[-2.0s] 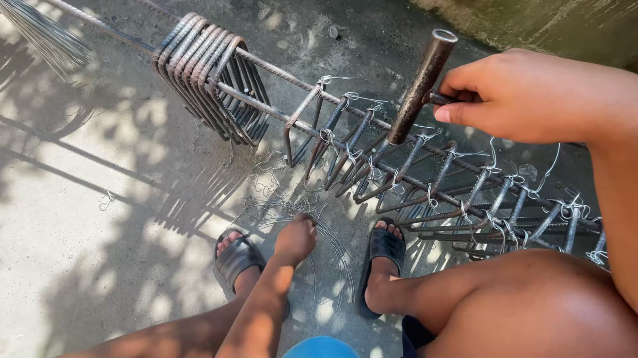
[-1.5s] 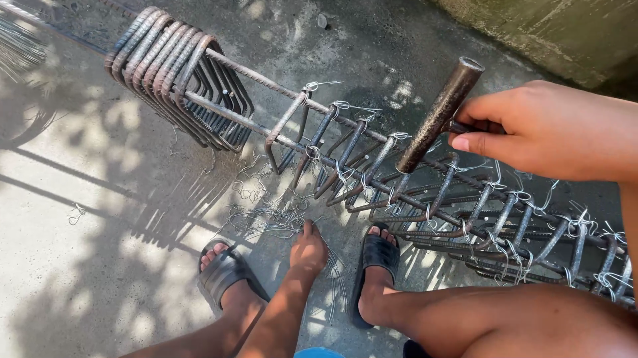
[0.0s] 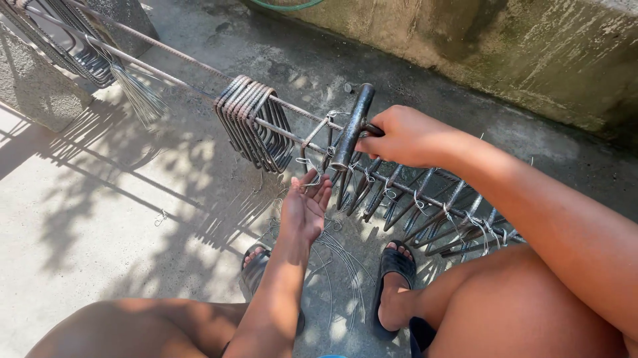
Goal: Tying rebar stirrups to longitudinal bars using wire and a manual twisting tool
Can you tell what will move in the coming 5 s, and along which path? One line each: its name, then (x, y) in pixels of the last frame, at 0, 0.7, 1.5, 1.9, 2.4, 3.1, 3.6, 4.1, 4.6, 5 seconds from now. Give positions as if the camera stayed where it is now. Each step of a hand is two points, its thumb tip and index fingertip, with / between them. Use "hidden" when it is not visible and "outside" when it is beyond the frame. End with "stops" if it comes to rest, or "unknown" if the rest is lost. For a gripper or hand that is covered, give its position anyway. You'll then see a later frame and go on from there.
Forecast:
T-shaped steel twisting tool: (363, 127) (379, 142) (408, 141) (377, 116) (386, 146) (288, 157) (264, 247) (252, 217) (295, 242) (287, 255)
piece of bent tie wire: (309, 177) hidden hidden hidden (352, 204) (316, 192) (274, 228) (277, 252) (273, 244) (281, 243)
left hand: (291, 179)/(313, 171) (287, 190)/(292, 180) (317, 246)/(316, 249) (322, 237)/(320, 234) (352, 208)/(356, 204) (311, 197)/(321, 200) (267, 228)/(276, 229) (274, 253)/(279, 249) (270, 247)/(274, 246) (279, 254)/(282, 253)
right hand: (362, 146)/(378, 158) (359, 141)/(372, 152) (384, 153)/(399, 158) (395, 154)/(396, 162) (411, 158)/(424, 178) (330, 158)/(341, 168) (338, 230)/(346, 227) (320, 232)/(331, 234) (335, 277)/(337, 277) (287, 241)/(288, 243)

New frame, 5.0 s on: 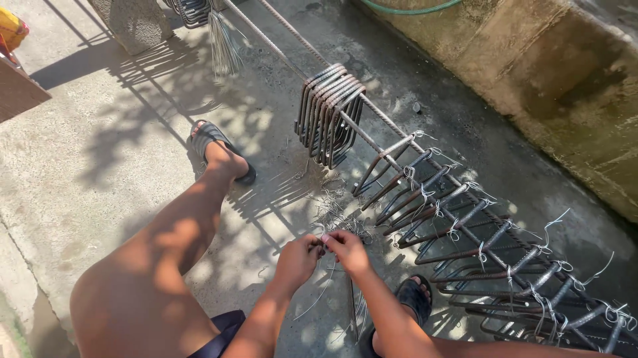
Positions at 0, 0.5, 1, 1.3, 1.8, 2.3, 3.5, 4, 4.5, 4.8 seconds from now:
T-shaped steel twisting tool: (350, 281) (350, 281) (350, 281) (350, 281) (350, 281) (350, 281) (354, 257) (350, 238) (319, 227) (310, 230)
piece of bent tie wire: (321, 239) (330, 259) (333, 240) (346, 234) (342, 224) (394, 318) (286, 241) (295, 239) stops
left hand: (319, 250)/(322, 249) (298, 262)/(298, 264) (319, 243)/(317, 257) (328, 252)/(318, 261) (315, 218)/(312, 230) (309, 327)/(279, 321) (277, 241)/(277, 245) (285, 241)/(284, 255) (289, 261)/(288, 262) (290, 261)/(290, 262)
right hand: (325, 238)/(324, 240) (356, 252)/(360, 259) (348, 238)/(348, 253) (364, 227)/(379, 240) (363, 237)/(380, 246) (460, 346)/(519, 355) (354, 304)/(361, 295) (352, 271)/(351, 278) (330, 255)/(336, 266) (326, 254)/(335, 263)

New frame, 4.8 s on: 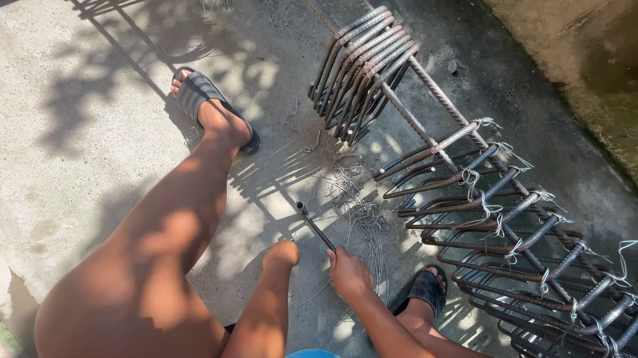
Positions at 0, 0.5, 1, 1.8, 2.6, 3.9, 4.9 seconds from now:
T-shaped steel twisting tool: (313, 225) (321, 226) (384, 212) (362, 234) (339, 219) (320, 219) (299, 245)
piece of bent tie wire: (294, 235) (300, 225) (311, 221) (319, 218) (286, 229) (287, 237) (284, 244)
left hand: (289, 255)/(288, 255) (295, 241)/(290, 239) (304, 233)/(300, 232) (314, 221)/(317, 241) (279, 239)/(283, 256) (286, 248)/(282, 257) (290, 248)/(281, 256)
right hand: (331, 254)/(340, 262) (335, 256)/(341, 267) (374, 250)/(373, 255) (365, 268)/(363, 269) (347, 248)/(345, 253) (328, 253)/(329, 254) (321, 267)/(328, 270)

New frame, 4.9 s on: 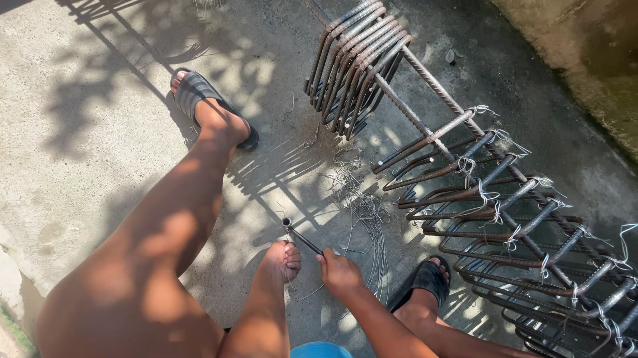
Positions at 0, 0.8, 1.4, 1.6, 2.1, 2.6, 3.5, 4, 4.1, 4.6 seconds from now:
T-shaped steel twisting tool: (299, 236) (353, 267) stops
piece of bent tie wire: (285, 237) (314, 200) (401, 257) (419, 252) (495, 205) (493, 147) (537, 211) (518, 139) (519, 163) (534, 265)
left hand: (291, 240)/(282, 248) (308, 197)/(319, 221) (370, 239)/(387, 289) (373, 247)/(377, 295) (411, 185)/(395, 237) (478, 156)/(444, 182) (519, 243)/(479, 243) (490, 104)/(455, 140) (485, 157)/(459, 169) (519, 303)/(483, 302)
right hand: (321, 258)/(329, 261) (336, 220)/(324, 197) (455, 268)/(445, 271) (474, 262)/(463, 252) (612, 200)/(611, 193) (505, 145)/(508, 141) (556, 212)/(556, 232) (535, 162)/(516, 186) (556, 174)/(539, 210) (551, 251)/(569, 259)

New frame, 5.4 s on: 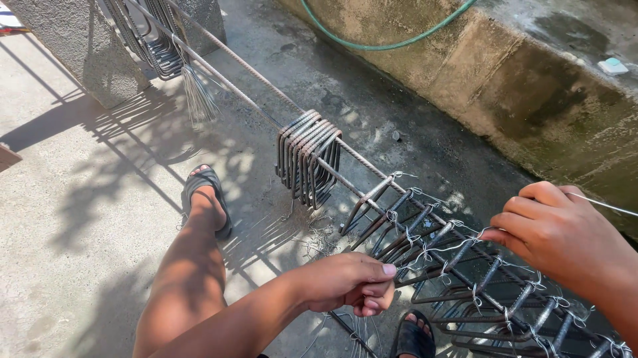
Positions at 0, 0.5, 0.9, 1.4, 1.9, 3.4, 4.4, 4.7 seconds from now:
piece of bent tie wire: (449, 247) (458, 243) (464, 234) (478, 234) (495, 290) (448, 229) (434, 226) (436, 228)
left hand: (394, 267)/(360, 287) (411, 295)/(390, 324) (408, 274)/(383, 297) (415, 268)/(398, 299) (386, 319)/(352, 334) (403, 248)/(394, 250) (361, 235)/(350, 236) (377, 244)/(373, 235)
right hand: (493, 241)/(503, 232) (496, 237)/(510, 220) (507, 225)/(523, 214) (531, 217)/(562, 213) (572, 266)/(581, 251) (474, 221)/(511, 238) (500, 226)/(547, 241) (494, 223)/(534, 248)

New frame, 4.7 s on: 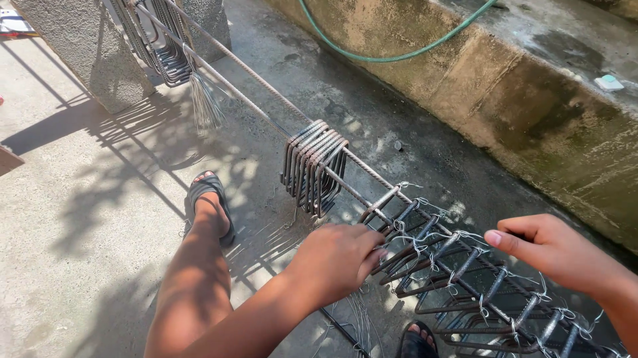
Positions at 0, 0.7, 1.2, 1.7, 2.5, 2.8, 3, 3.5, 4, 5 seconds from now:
piece of bent tie wire: (437, 237) (422, 245) (428, 254) (411, 212) (389, 196) (391, 208) (409, 240) (402, 265) (408, 258) (403, 237)
left hand: (381, 251)/(377, 243) (412, 247)/(404, 242) (415, 263)/(415, 275) (395, 211)/(416, 222) (375, 180)/(394, 196) (371, 196)/(377, 166) (397, 246)/(418, 222) (396, 287)/(389, 286) (396, 304)/(390, 301) (413, 278)/(402, 277)
right hand: (490, 233)/(529, 257) (444, 243)/(464, 268) (440, 253)/(473, 268) (434, 219)/(405, 242) (370, 240)/(370, 225) (408, 231)/(407, 224) (414, 248)/(421, 262) (411, 289)/(420, 285) (422, 294)/(428, 295) (425, 273)/(427, 270)

